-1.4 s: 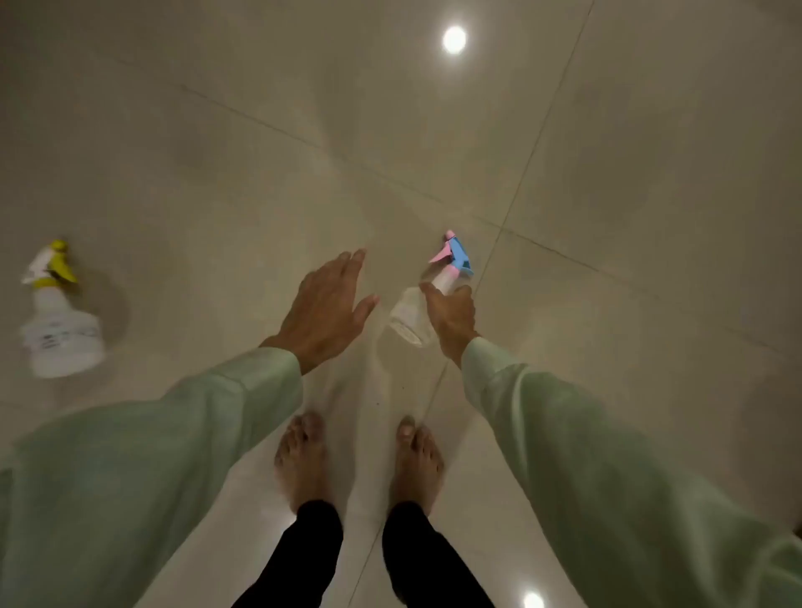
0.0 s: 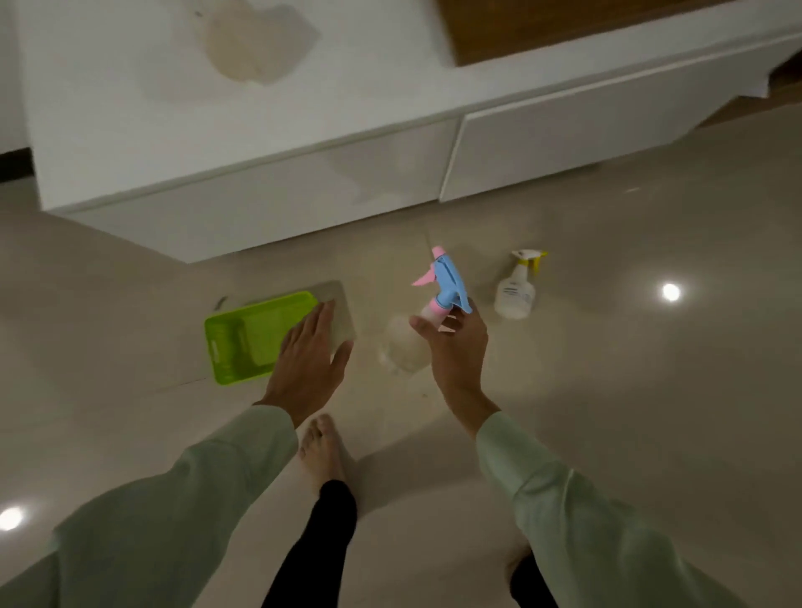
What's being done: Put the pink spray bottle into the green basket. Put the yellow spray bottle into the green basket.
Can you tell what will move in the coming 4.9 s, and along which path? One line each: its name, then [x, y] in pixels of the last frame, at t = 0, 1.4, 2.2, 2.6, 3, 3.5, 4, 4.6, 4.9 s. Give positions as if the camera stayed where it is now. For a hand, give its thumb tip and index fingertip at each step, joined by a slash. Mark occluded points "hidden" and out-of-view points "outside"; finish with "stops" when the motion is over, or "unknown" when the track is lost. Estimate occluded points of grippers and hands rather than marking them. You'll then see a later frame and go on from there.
spray bottle with pink and blue trigger: [424, 326] [286, 322] stops
spray bottle with yellow trigger: [518, 288] [518, 288] [518, 288] [510, 284] [492, 280] [288, 284] [188, 329] [229, 332] [232, 330]
left hand: [347, 340]/[328, 299] [241, 321]/[223, 291] [490, 256]/[477, 224] [479, 263]/[472, 235] [442, 261]/[427, 230] [221, 295]/[192, 261] [125, 340]/[105, 309] [173, 347]/[158, 321] [160, 342]/[143, 313]
right hand: [411, 322]/[437, 298] [280, 345]/[293, 309] [508, 267]/[545, 254] [500, 272]/[521, 262] [481, 261]/[493, 261] [270, 271]/[283, 266] [172, 339]/[185, 317] [221, 342]/[226, 326] [221, 352]/[229, 321]

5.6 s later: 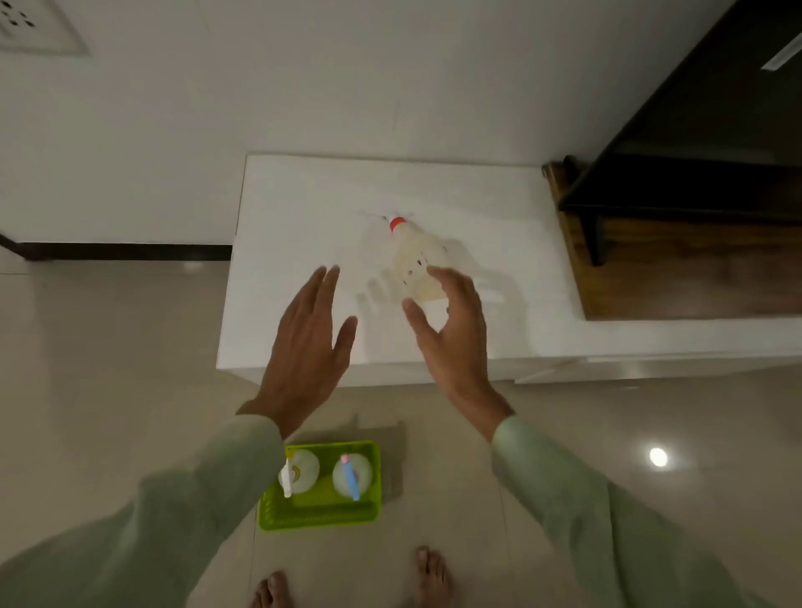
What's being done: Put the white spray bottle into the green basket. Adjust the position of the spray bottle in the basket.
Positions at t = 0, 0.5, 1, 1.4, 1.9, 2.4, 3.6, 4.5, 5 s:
white spray bottle with red collar: [417, 259] [415, 260] [383, 324] [336, 498] [316, 516] [308, 496] stops
left hand: [352, 314]/[332, 267] [364, 274]/[343, 237] [318, 331]/[297, 289] [266, 480]/[248, 434] [256, 529]/[246, 486] [269, 510]/[259, 474] [279, 474]/[270, 484] [284, 472]/[272, 482] [282, 477]/[268, 477]
right hand: [409, 302]/[430, 271] [388, 235]/[407, 244] [359, 320]/[373, 303] [311, 494]/[332, 455] [300, 513]/[326, 497] [296, 497]/[311, 487] [348, 475]/[359, 475] [338, 475]/[360, 462] [303, 501]/[322, 490]

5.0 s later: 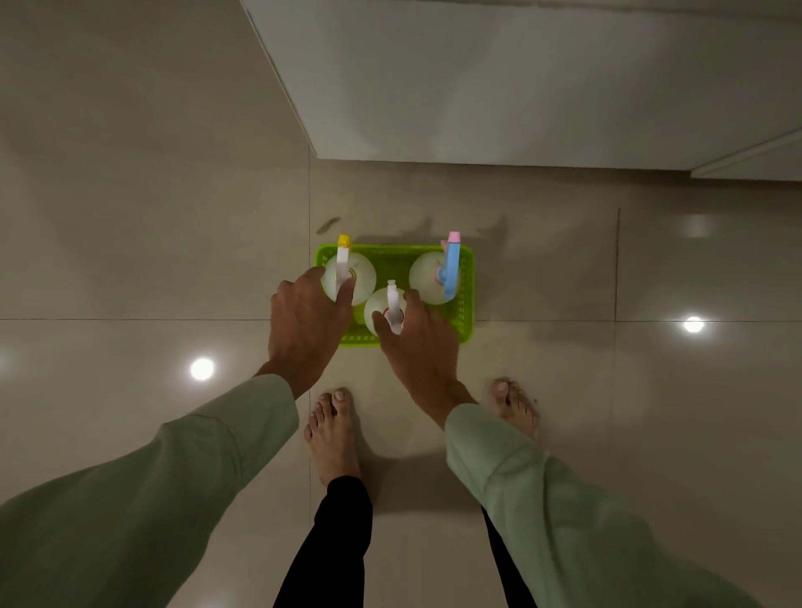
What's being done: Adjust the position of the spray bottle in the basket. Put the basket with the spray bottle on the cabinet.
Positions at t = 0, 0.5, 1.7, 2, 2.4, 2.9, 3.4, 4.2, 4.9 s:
spray bottle with pink and blue trigger: [439, 275] [439, 275] [439, 275] [437, 276] [463, 267] outside outside outside outside
spray bottle with yellow trigger: [348, 276] [349, 277] [347, 276] [347, 278] [349, 269] [438, 86] outside outside outside
white spray bottle with red collar: [390, 312] [392, 312] [393, 313] [392, 315] [406, 316] [635, 209] outside outside outside
green plastic basket: [395, 295] [395, 295] [395, 295] [394, 297] [408, 293] [602, 158] outside outside outside
left hand: [351, 272]/[328, 274] [348, 272]/[330, 279] [324, 317]/[281, 278] [327, 316]/[314, 276] [313, 321]/[314, 275] [336, 238]/[349, 107] outside outside [410, 138]/[428, 161]
right hand: [379, 310]/[402, 299] [390, 305]/[401, 307] [452, 316]/[485, 287] [462, 319]/[467, 278] [498, 327]/[493, 278] outside outside outside [619, 138]/[548, 165]

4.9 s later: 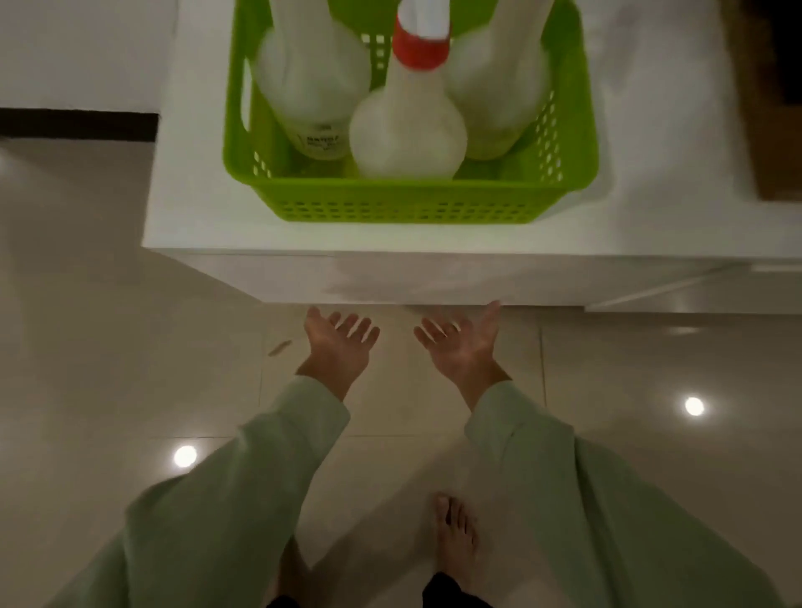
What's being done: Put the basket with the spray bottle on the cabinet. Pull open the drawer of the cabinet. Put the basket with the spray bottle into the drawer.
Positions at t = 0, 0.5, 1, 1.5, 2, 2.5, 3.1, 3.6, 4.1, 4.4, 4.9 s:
spray bottle with pink and blue trigger: [499, 73] [499, 73] [499, 73] [499, 73] [499, 73] [499, 73] [494, 68] [540, 147] [551, 337] [518, 358] [493, 373]
spray bottle with yellow trigger: [312, 73] [312, 73] [312, 73] [312, 73] [312, 73] [312, 73] [308, 65] [323, 153] [360, 340] [379, 362] [388, 374]
white spray bottle with red collar: [410, 113] [410, 113] [410, 113] [410, 113] [410, 113] [410, 113] [405, 121] [444, 224] [467, 431] [454, 426] [444, 422]
green plastic basket: [410, 119] [410, 119] [410, 119] [410, 119] [410, 119] [410, 119] [405, 118] [435, 198] [461, 384] [449, 394] [442, 399]
white cabinet drawer: [432, 280] [436, 282] [457, 311] [451, 346] [454, 413] [453, 427] stops
left hand: [321, 305]/[346, 313] [307, 302]/[343, 297] [373, 368]/[369, 316] [340, 443]/[374, 397] [323, 598]/[370, 543] [360, 415]/[342, 353] [270, 154]/[236, 99] [229, 261]/[240, 198] [291, 447]/[291, 399] [337, 436]/[326, 407] [366, 426]/[346, 405]
right hand: [491, 300]/[449, 312] [494, 305]/[446, 298] [452, 348]/[459, 310] [486, 435]/[467, 405] [503, 586]/[469, 536] [541, 420]/[554, 366] [568, 157]/[567, 109] [653, 270]/[608, 223] [637, 454]/[613, 409] [581, 449]/[561, 412] [533, 420]/[532, 413]

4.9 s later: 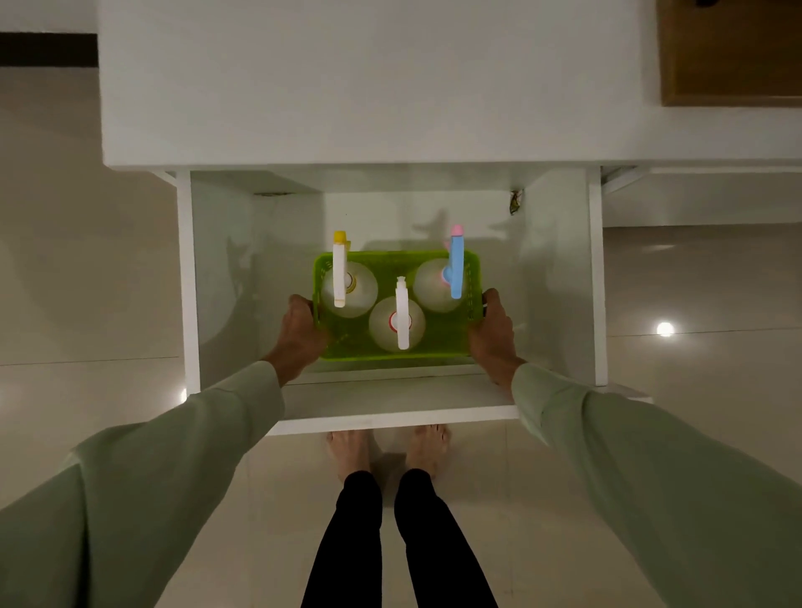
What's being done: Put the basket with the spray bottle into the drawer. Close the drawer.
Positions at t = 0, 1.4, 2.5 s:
white spray bottle with red collar: [397, 322] [394, 338] [394, 338]
white cabinet drawer: [395, 313] [396, 323] [388, 204]
left hand: [332, 331]/[314, 313] [345, 437]/[358, 411] [342, 214]/[344, 135]
right hand: [475, 319]/[474, 313] [463, 432]/[453, 413] [463, 214]/[430, 133]

